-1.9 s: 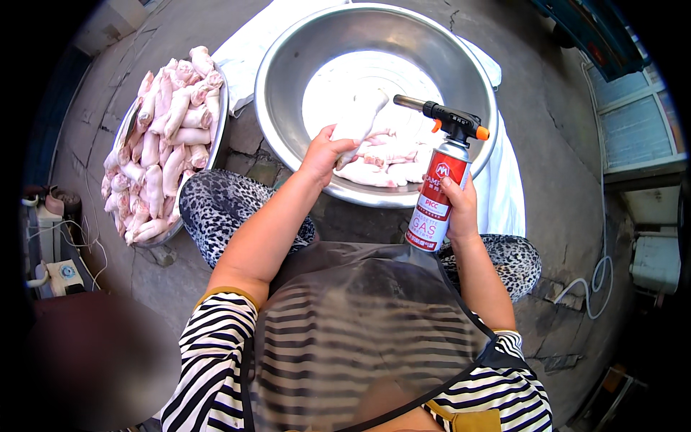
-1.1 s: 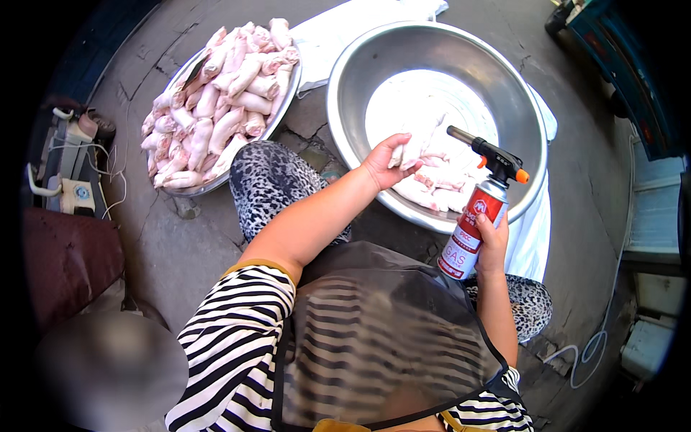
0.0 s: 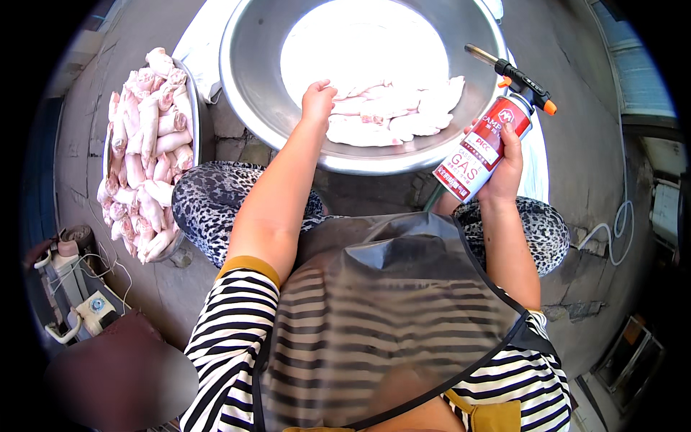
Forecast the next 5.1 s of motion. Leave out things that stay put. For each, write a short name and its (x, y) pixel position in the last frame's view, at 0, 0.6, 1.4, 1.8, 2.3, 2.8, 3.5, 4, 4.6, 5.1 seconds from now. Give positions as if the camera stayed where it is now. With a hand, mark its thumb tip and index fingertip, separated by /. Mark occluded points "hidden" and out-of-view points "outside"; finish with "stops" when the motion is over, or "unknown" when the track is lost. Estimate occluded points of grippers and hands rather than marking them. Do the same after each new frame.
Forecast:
gas torch with red canister: (488, 140) (486, 150) (465, 145) (460, 156) stops
pale pig trotter: (362, 107) (388, 113) (336, 82) (310, 84) (314, 81) (317, 87) stops
left hand: (334, 89)/(328, 81) (382, 128)/(371, 119) (305, 90)/(314, 66) (271, 90)/(281, 67) (275, 84)/(289, 63) (281, 87)/(296, 67) (283, 92)/(297, 71) stops
right hand: (508, 125)/(488, 116) (506, 133)/(488, 130) (480, 118)/(451, 121) (474, 129)/(442, 130) (467, 135)/(438, 137) (468, 134)/(439, 138) (477, 130)/(442, 133) stops

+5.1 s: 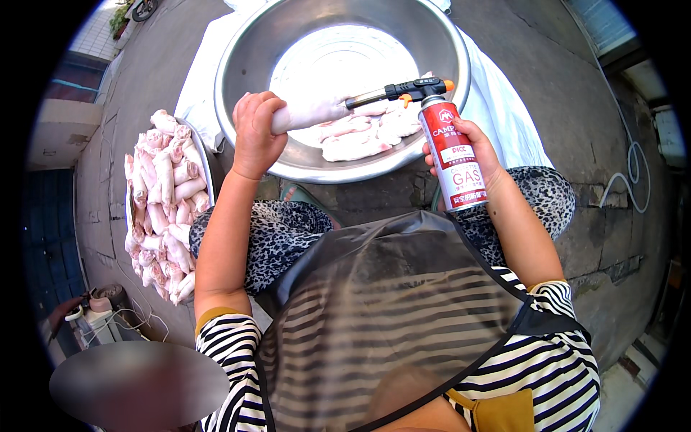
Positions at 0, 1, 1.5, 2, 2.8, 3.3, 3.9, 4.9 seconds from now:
gas torch with red canister: (451, 147) (451, 147) (452, 148) (451, 148) (451, 148) (455, 139) (464, 130) (464, 132)
pale pig trotter: (303, 112) (304, 112) (305, 112) (303, 113) (266, 119) (248, 124) hidden hidden
right hand: (456, 117)/(428, 130) (455, 119)/(428, 129) (455, 119)/(428, 129) (454, 119)/(426, 129) (453, 118)/(426, 130) (464, 107)/(437, 117) (481, 100)/(456, 104) (479, 103)/(457, 108)

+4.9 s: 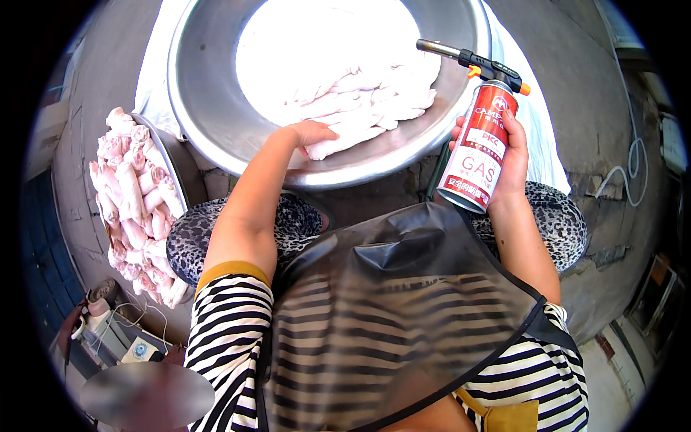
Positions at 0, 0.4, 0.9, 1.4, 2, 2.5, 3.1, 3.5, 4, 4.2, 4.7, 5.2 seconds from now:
gas torch with red canister: (482, 140) (476, 138) (462, 149) (462, 165) (464, 165) (468, 163) (481, 179) stops
pale pig trotter: (343, 138) (354, 134) (293, 134) (284, 169) (281, 174) (280, 176) (249, 180) (244, 183) (236, 193) (232, 200) (228, 201) (222, 193)
left hand: (337, 139)/(330, 138) (327, 147)/(324, 126) (263, 137)/(259, 103) (259, 154)/(251, 119) (261, 153)/(250, 118) (255, 156)/(241, 120) (227, 168)/(206, 130) (222, 174)/(200, 134) (219, 176)/(198, 136) (220, 177)/(197, 138) (217, 176)/(191, 140) (213, 171)/(186, 138)
right hand: (506, 110)/(475, 106) (496, 107)/(469, 109) (477, 119)/(444, 123) (477, 136)/(439, 134) (476, 137)/(438, 139) (484, 133)/(442, 136) (506, 148)/(452, 146) (506, 153)/(452, 147) stops

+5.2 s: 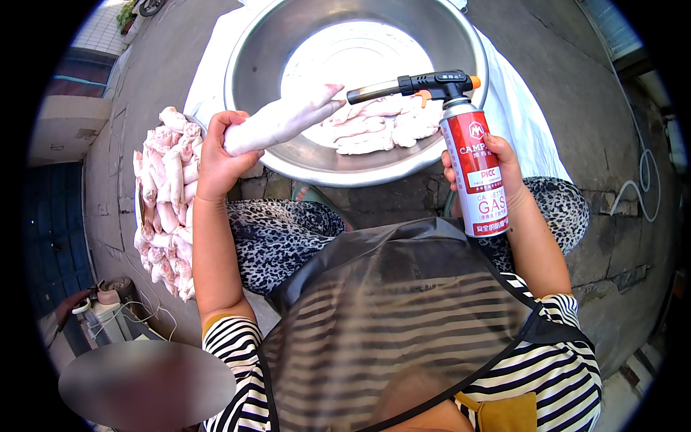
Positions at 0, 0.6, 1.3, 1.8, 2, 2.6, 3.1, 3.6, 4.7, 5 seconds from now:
gas torch with red canister: (474, 162) (475, 162) (472, 163) (471, 164) (471, 164) (470, 165) (471, 166) (471, 168) (483, 138) (491, 131)
left hand: (258, 152)/(242, 122) (260, 152)/(242, 120) (261, 154)/(245, 120) (259, 157)/(243, 122) (259, 156)/(243, 121) (252, 153)/(240, 117) (250, 154)/(238, 116) (252, 157)/(237, 117) (220, 112)/(214, 99) (357, 101)/(354, 84)

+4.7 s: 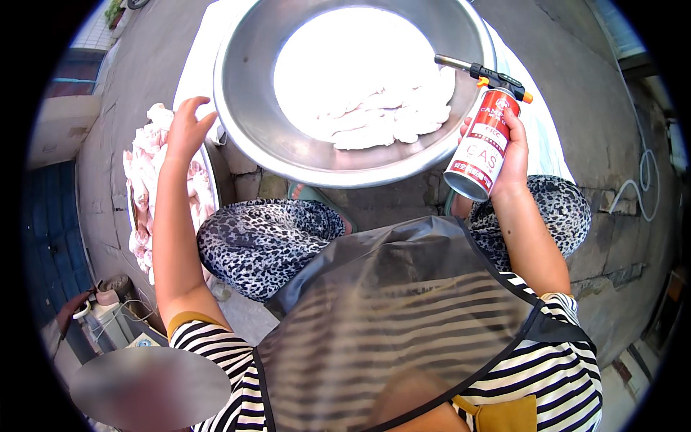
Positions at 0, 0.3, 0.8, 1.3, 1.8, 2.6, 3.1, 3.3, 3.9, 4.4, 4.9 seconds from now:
gas torch with red canister: (485, 138) (493, 131) (496, 133) (483, 131) (472, 135) (466, 161) (465, 161) (465, 163) (467, 164) (470, 164) (472, 160)
pale pig trotter: hidden hidden (378, 108) (380, 123) (364, 123) (299, 116) (299, 117) stops
left hand: (213, 112)/(206, 99) (354, 96)/(350, 78) (371, 114)/(370, 101) (368, 147)/(364, 133) (347, 141)/(341, 128) (264, 137)/(262, 113) stops
right hand: (508, 108)/(480, 108) (516, 105)/(491, 105) (519, 110)/(495, 107) (506, 102)/(481, 103) (484, 104)/(464, 111) (477, 129)/(443, 135) (475, 130)/(441, 136) (472, 130)/(439, 138) (473, 133)/(442, 143) (477, 132)/(445, 141) (481, 127)/(446, 134)

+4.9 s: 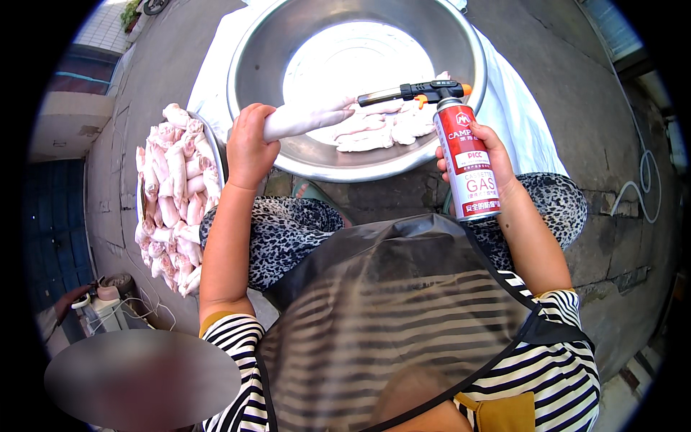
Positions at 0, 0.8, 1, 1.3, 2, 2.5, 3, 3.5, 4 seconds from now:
gas torch with red canister: (466, 153) (464, 155) (463, 155) (462, 156) (464, 157) (467, 156) (456, 146) (450, 155) (440, 159)
pale pig trotter: (306, 118) (307, 118) (307, 117) (306, 116) (307, 118) (300, 117) (330, 114) (363, 137) (359, 145)
left hand: (269, 134)/(272, 111) (272, 135)/(273, 111) (272, 135)/(273, 111) (272, 134)/(273, 110) (273, 137)/(276, 111) (264, 136)/(266, 111) (301, 126)/(303, 105) (336, 148)/(337, 136) (327, 148)/(328, 150)

